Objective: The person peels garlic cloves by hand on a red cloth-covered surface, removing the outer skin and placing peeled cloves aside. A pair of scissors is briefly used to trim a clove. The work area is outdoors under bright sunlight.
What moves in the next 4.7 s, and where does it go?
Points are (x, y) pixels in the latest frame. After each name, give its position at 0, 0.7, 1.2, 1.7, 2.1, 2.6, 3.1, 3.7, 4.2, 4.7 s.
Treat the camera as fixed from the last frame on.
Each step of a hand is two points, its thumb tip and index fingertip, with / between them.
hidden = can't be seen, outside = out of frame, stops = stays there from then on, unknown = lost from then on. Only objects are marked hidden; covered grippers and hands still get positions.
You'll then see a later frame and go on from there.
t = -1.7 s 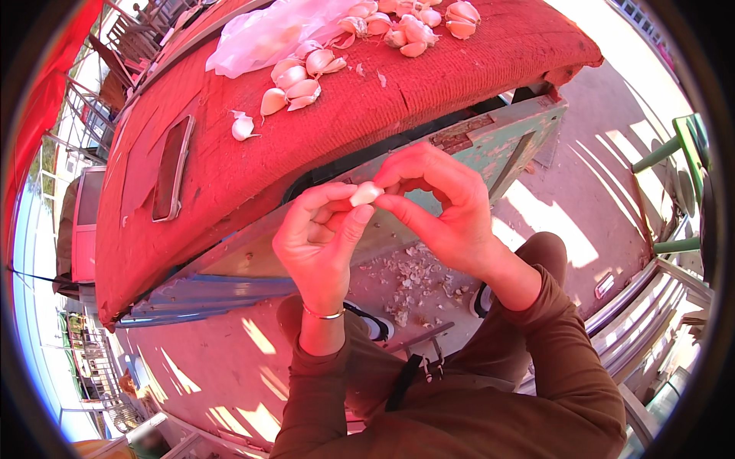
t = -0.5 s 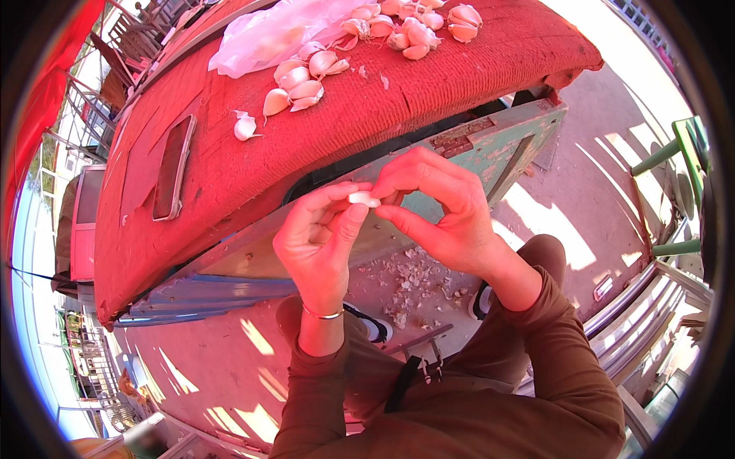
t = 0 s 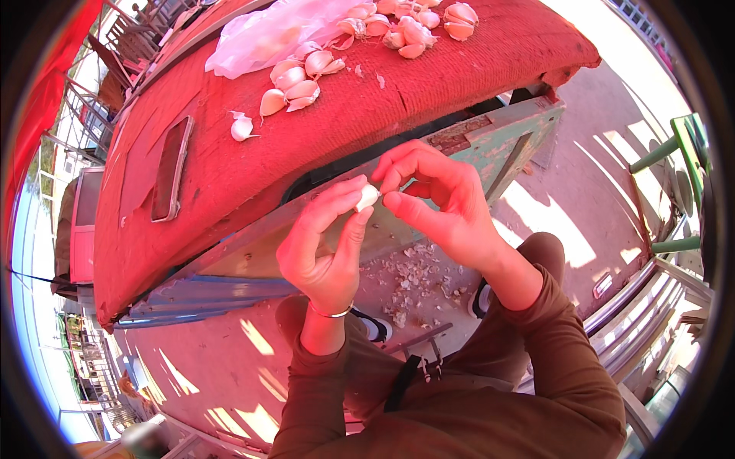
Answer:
left hand: (366, 206)/(353, 191) (354, 204)/(338, 189) (359, 206)/(346, 188) (360, 207)/(346, 189) (370, 206)/(353, 193) (378, 206)/(370, 200) (375, 207)/(363, 200) (366, 204)/(354, 185) (375, 201)/(361, 184) (356, 200)/(345, 182)
right hand: (390, 200)/(392, 198) (391, 202)/(394, 190) (384, 210)/(381, 198) (383, 212)/(385, 201) (387, 207)/(387, 203) (390, 199)/(392, 204) (390, 200)/(390, 202) (393, 199)/(387, 182) (399, 200)/(393, 185) (389, 195)/(386, 183)

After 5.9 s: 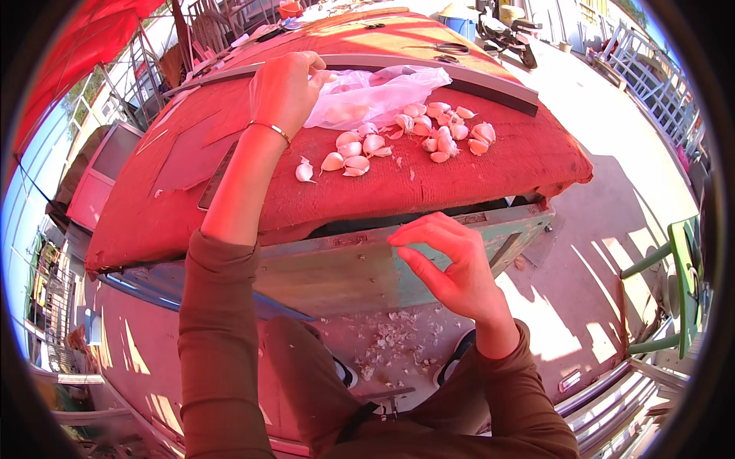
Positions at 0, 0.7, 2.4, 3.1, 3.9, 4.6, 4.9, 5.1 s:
pinkish garlic clove: hidden hidden (424, 123) (405, 86) (393, 239) (374, 248) (380, 250) (386, 250)
left hand: (325, 74)/(317, 72) (395, 109)/(406, 100) (427, 136)/(427, 127) (403, 82)/(407, 79) (391, 243)/(392, 225) (373, 257)/(369, 240) (378, 262)/(374, 244) (382, 260)/(380, 242)
right hand: (406, 253)/(403, 244) (449, 236)/(444, 237) (463, 217)/(457, 210) (462, 211)/(459, 204) (412, 249)/(416, 236) (396, 252)/(400, 246) stops

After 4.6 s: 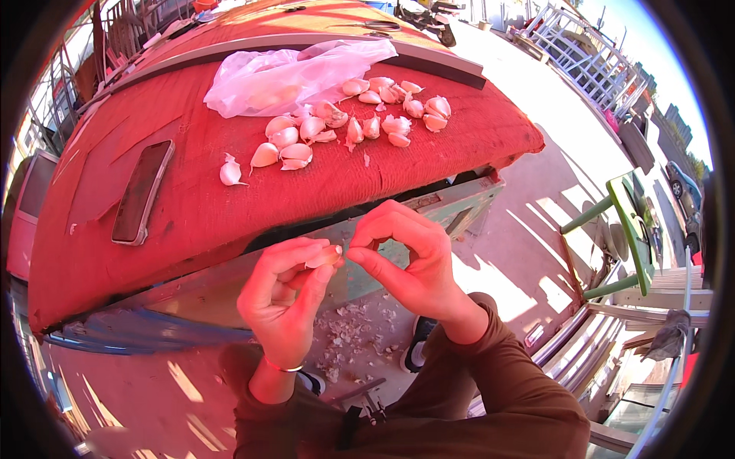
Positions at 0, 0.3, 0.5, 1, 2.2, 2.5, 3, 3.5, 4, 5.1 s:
pinkish garlic clove: (325, 257) (333, 257) (339, 256) (338, 255) (345, 287) (346, 284) (323, 276) (340, 301) (332, 288) (309, 267)
black-handled scissors: (376, 34) (376, 34) (376, 34) (376, 34) (376, 34) (373, 35) outside (367, 291) (333, 287) (343, 274)
left hand: (325, 267)/(317, 249) (332, 271)/(325, 252) (337, 268)/(332, 249) (340, 269)/(331, 242) (344, 296)/(344, 272) (347, 295)/(342, 269) (332, 287)/(327, 256) (333, 309)/(355, 280) (332, 305)/(340, 273) (315, 277)/(318, 261)
right hand: (353, 256)/(357, 249) (354, 262)/(355, 247) (353, 261)/(352, 245) (350, 265)/(349, 247) (387, 43)/(385, 35) (386, 41)/(384, 33) outside (428, 303)/(447, 269) (363, 305)/(345, 268) (351, 298)/(344, 258)

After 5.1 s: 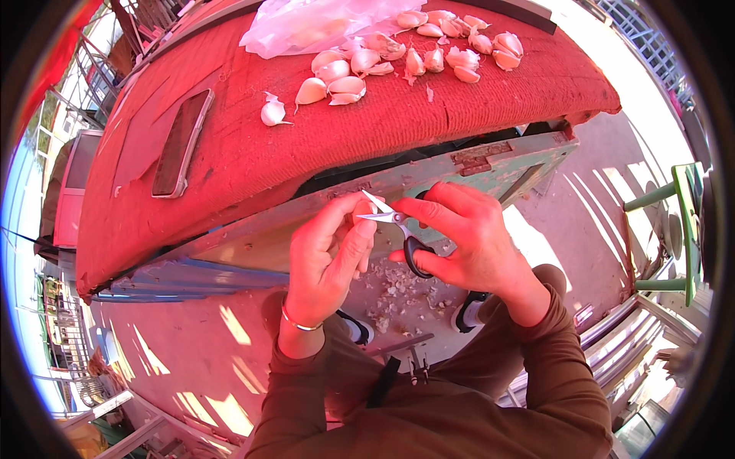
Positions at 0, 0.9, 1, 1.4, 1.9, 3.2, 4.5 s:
pinkish garlic clove: (364, 213) (360, 210) (360, 210) (358, 213) (355, 212) (357, 203) (351, 192)
black-handled scissors: (401, 224) (403, 225) (403, 224) (400, 229) (395, 235) (416, 227) (403, 238)
left hand: (370, 225)/(375, 206) (364, 218)/(373, 196) (365, 216)/(372, 197) (367, 222)/(365, 211) (367, 219)/(360, 209) (365, 210)/(359, 191) (361, 201)/(342, 183)
right hand: (409, 250)/(404, 206) (409, 250)/(405, 208) (408, 250)/(405, 208) (404, 257)/(400, 214) (399, 258)/(397, 219) (428, 257)/(418, 220) (407, 272)/(403, 235)

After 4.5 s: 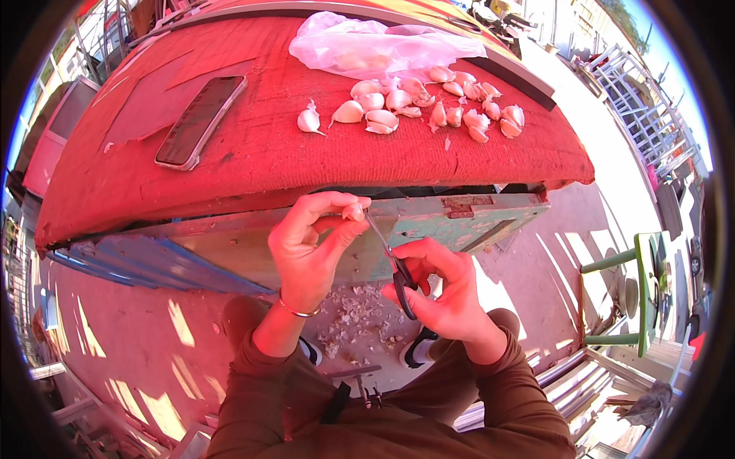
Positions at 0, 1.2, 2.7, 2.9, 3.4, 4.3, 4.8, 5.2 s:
pinkish garlic clove: (355, 211) (394, 233) (399, 231) (404, 231) (400, 235) (394, 232) (398, 241) (400, 243)
black-handled scissors: (393, 262) (529, 118) stops
left hand: (362, 222)/(349, 201) (390, 244)/(400, 217) (397, 237)/(398, 222) (395, 233)/(399, 221) (395, 237)/(405, 226) (394, 243)/(396, 219) (392, 246)/(402, 226) (394, 249)/(404, 228)
right hand: (390, 293)/(393, 259) (483, 195)/(482, 177) (410, 241)/(409, 227) (411, 244)/(414, 224) (412, 248)/(413, 231) (406, 246)/(407, 233) (407, 251)/(405, 237) (410, 253)/(409, 244)

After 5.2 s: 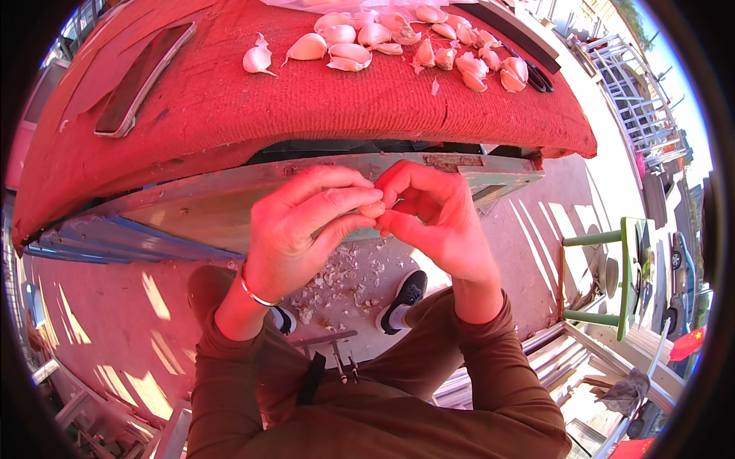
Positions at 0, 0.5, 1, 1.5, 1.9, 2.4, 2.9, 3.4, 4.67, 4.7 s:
pinkish garlic clove: (372, 208) (352, 183) (374, 195) (376, 198) (371, 196) (361, 188) (365, 196) (370, 194) (358, 198) (352, 195)
left hand: (365, 215)/(377, 190) (342, 174)/(356, 168) (369, 205)/(371, 184) (372, 210)/(373, 189) (366, 198)/(366, 181) (342, 183)/(355, 169) (353, 191)/(362, 176) (363, 201)/(365, 175) (349, 202)/(352, 178) (344, 197)/(347, 174)
right hand: (384, 219)/(383, 209) (407, 205)/(411, 203) (385, 207)/(387, 190) (390, 209)/(394, 195) (391, 206)/(394, 197) (372, 210)/(372, 206) (377, 202)/(360, 192) (373, 207)/(363, 187) (397, 216)/(395, 207) (402, 217)/(400, 208)

